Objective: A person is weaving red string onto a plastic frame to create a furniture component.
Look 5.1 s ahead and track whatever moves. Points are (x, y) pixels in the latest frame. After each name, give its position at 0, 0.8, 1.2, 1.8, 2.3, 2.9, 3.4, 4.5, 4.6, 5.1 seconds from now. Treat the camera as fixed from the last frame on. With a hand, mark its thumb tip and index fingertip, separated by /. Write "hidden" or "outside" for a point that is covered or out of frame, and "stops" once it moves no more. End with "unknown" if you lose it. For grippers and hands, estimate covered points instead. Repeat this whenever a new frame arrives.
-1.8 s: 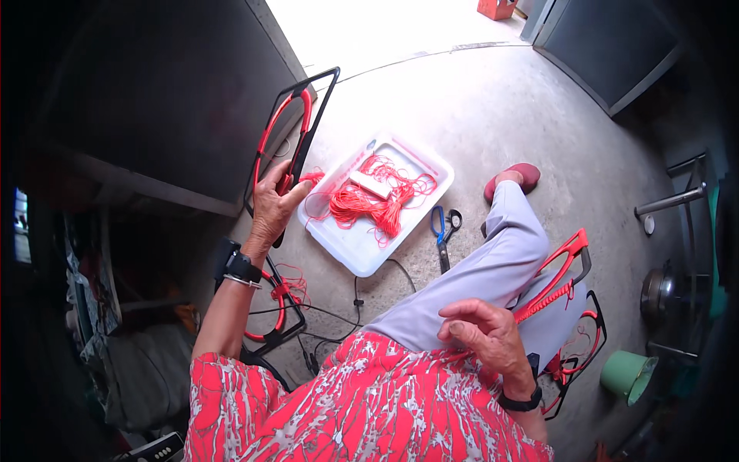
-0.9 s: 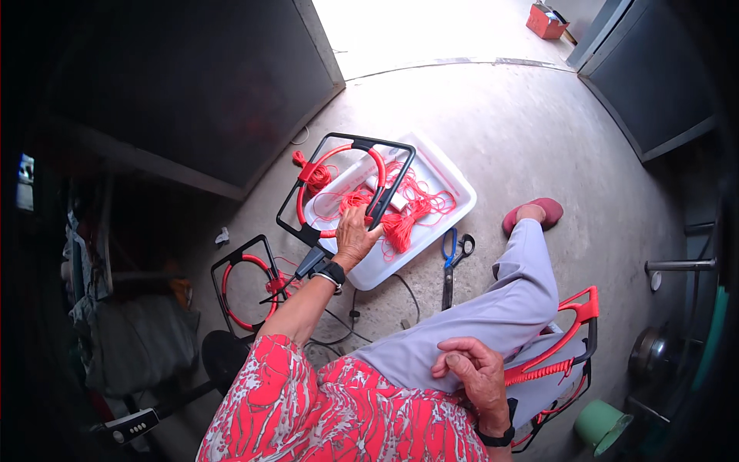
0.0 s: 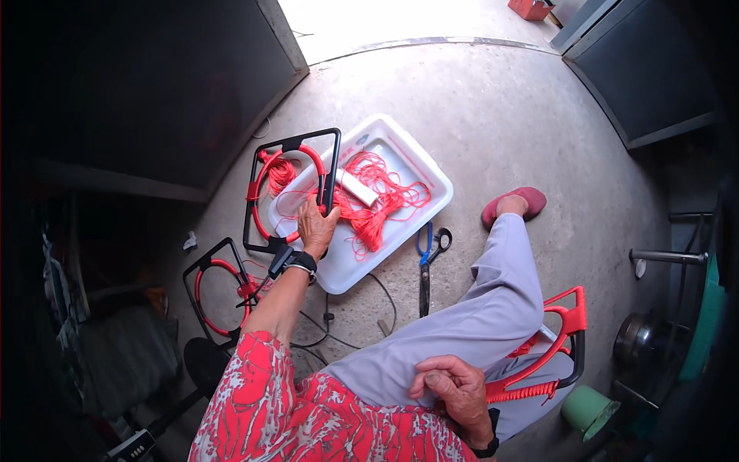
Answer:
large red string bundle: (374, 222) (374, 222) (384, 208) (353, 265) (467, 398) outside outside (540, 430) (543, 432) (548, 424)
small red string bundle: (342, 203) (342, 203) (342, 203) (342, 203) (342, 203) (342, 203) (342, 203) (348, 214) (346, 215) (322, 232)
left hand: (336, 209)/(319, 198) (367, 226)/(362, 216) (386, 224)/(376, 214) (355, 275)/(354, 261) (432, 424)/(443, 395) (410, 437)/(426, 419) (427, 404)/(436, 385) (349, 219)/(344, 228) (347, 212)/(341, 223) (331, 228)/(326, 238)
right hand: (430, 378)/(419, 365) (430, 378)/(420, 367) (430, 385)/(417, 375) (428, 372)/(418, 359) (480, 412)/(479, 372) outside outside (550, 422)/(544, 418) (547, 423)/(544, 417) (524, 424)/(540, 422)

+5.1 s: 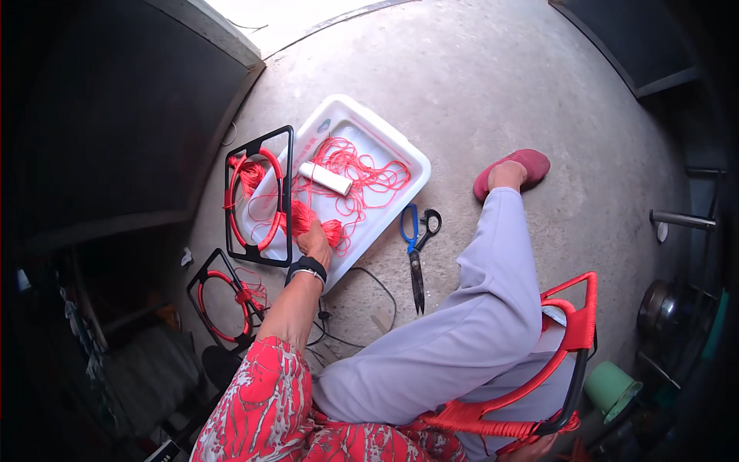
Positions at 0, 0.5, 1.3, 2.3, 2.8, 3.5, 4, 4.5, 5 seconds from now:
large red string bundle: (554, 429) (551, 433) (563, 434) (544, 416) (541, 423) (540, 427) (560, 428) (557, 427) (547, 427)
loose red string strands: (358, 170) (358, 170) (375, 166) (290, 173) (344, 161) (366, 170) (362, 165) (375, 166) (294, 147)
left hand: (323, 219)/(321, 230) (335, 237)/(309, 241) (401, 182)/(401, 174) (250, 187)/(252, 178) (308, 138)/(307, 137) (343, 187)/(344, 181) (397, 168)/(394, 166) (386, 163)/(383, 166) (282, 124)/(278, 128)
right hand: (528, 429)/(547, 424) (531, 427)/(547, 423) (517, 433)/(536, 431) (552, 418)/(542, 416) (547, 422)/(534, 417) (548, 426)/(537, 426) (529, 434)/(542, 430) (529, 431)/(541, 428) (554, 426)/(543, 426)

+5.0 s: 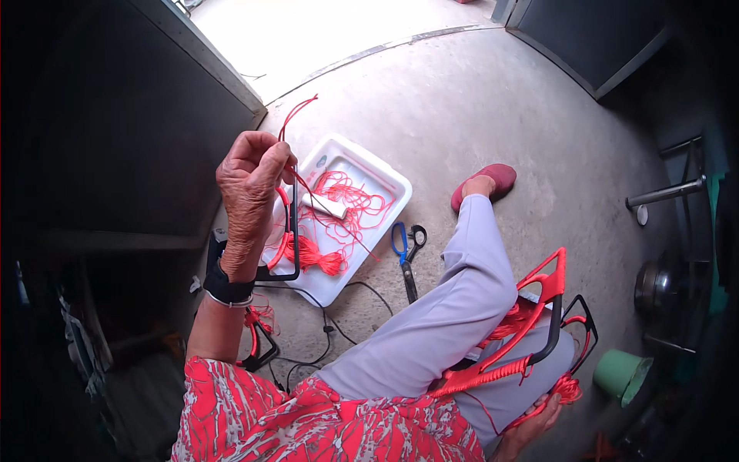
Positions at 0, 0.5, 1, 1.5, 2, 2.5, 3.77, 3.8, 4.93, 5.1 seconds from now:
large red string bundle: (554, 396) (565, 393) (581, 403) (575, 402) (553, 395) (549, 389) (556, 374) (556, 374) (585, 412) (586, 430)
loose red string strands: (293, 162) (349, 205) (342, 207) (340, 202) (304, 176) (256, 139) (293, 143) (299, 147) (366, 220) (366, 220)
left hand: (285, 145)/(282, 149) (345, 207)/(343, 207) (316, 187)/(310, 185) (323, 180)/(320, 185) (276, 154)/(275, 158) (214, 111)/(216, 112) (190, 58)/(212, 62) (209, 65)/(230, 68) (494, 405)/(493, 405) (525, 438)/(552, 416)
right hand: (561, 393)/(550, 397) (550, 394)/(555, 390) (545, 406)/(550, 406) (551, 400)/(552, 400) (561, 393)/(552, 395) (559, 385)/(546, 389) (567, 368)/(557, 367) (567, 367)/(557, 365) (615, 414)/(614, 380) (606, 435)/(613, 396)

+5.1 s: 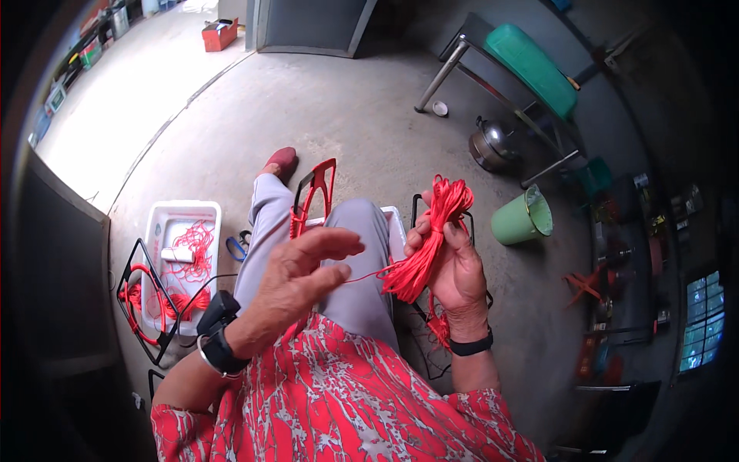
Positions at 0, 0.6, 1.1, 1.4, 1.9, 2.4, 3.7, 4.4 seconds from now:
large red string bundle: (432, 238) (480, 269) (455, 279) (464, 281) (446, 270) (408, 270) (442, 310) (433, 294)
left hand: (345, 274)/(356, 243) (333, 277)/(327, 287) (314, 277)/(303, 285) (312, 277)/(302, 286) (309, 280)/(304, 287) (382, 293)/(384, 286) (336, 311)/(338, 312) (275, 298)/(273, 309)
right hand: (454, 220)/(426, 195) (506, 250)/(493, 231) (477, 269)/(463, 245) (487, 275)/(466, 243) (464, 266)/(451, 235) (449, 259)/(425, 242) (455, 300)/(448, 298) (446, 273)/(437, 276)

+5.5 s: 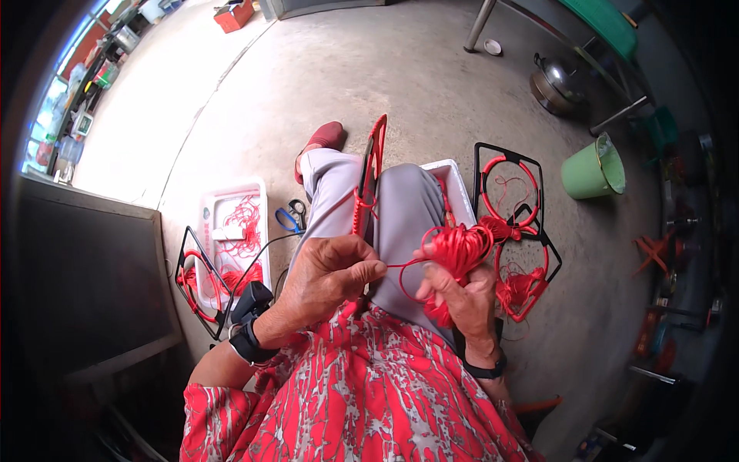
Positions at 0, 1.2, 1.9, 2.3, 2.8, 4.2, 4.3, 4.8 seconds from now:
large red string bundle: (453, 266) (407, 248) (402, 246) (396, 243) (398, 234) (422, 236) (431, 242) (432, 238)
left hand: (384, 266)/(377, 274) (354, 227)/(361, 209) (356, 228)/(360, 211) (354, 227)/(361, 209) (364, 218)/(359, 204) (358, 206)/(361, 201) (360, 209)/(361, 200) (366, 205)/(368, 203)
right hand: (426, 271)/(424, 254) (396, 234)/(390, 231) (393, 229)/(379, 226) (387, 224)/(373, 223) (385, 220)/(374, 220) (399, 230)/(396, 219) (402, 235)/(403, 223) (400, 232)/(405, 237)

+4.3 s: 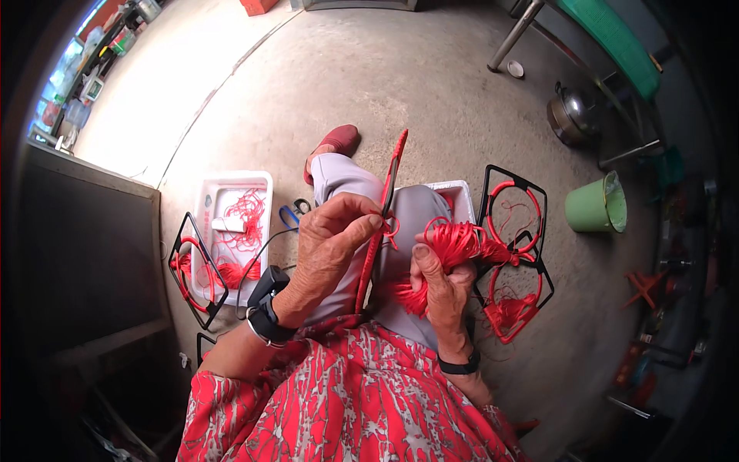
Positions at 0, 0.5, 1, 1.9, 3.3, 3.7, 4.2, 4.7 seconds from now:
large red string bundle: (439, 260) (442, 256) (461, 269) (448, 241) (450, 235) (419, 189) (433, 180) (496, 226)
left hand: (375, 221)/(378, 212) (383, 218)/(384, 215) (390, 217)/(393, 214) (393, 238)/(403, 225) (383, 219)/(397, 223) (370, 204)/(380, 211) (368, 200)/(379, 202) (367, 204)/(380, 202)
right hand: (413, 250)/(413, 238) (411, 247)/(415, 252) (447, 256)/(449, 257) (446, 219)/(441, 230) (432, 215)/(426, 217) (390, 173)/(385, 178) (402, 161)/(398, 164) (482, 204)/(477, 201)

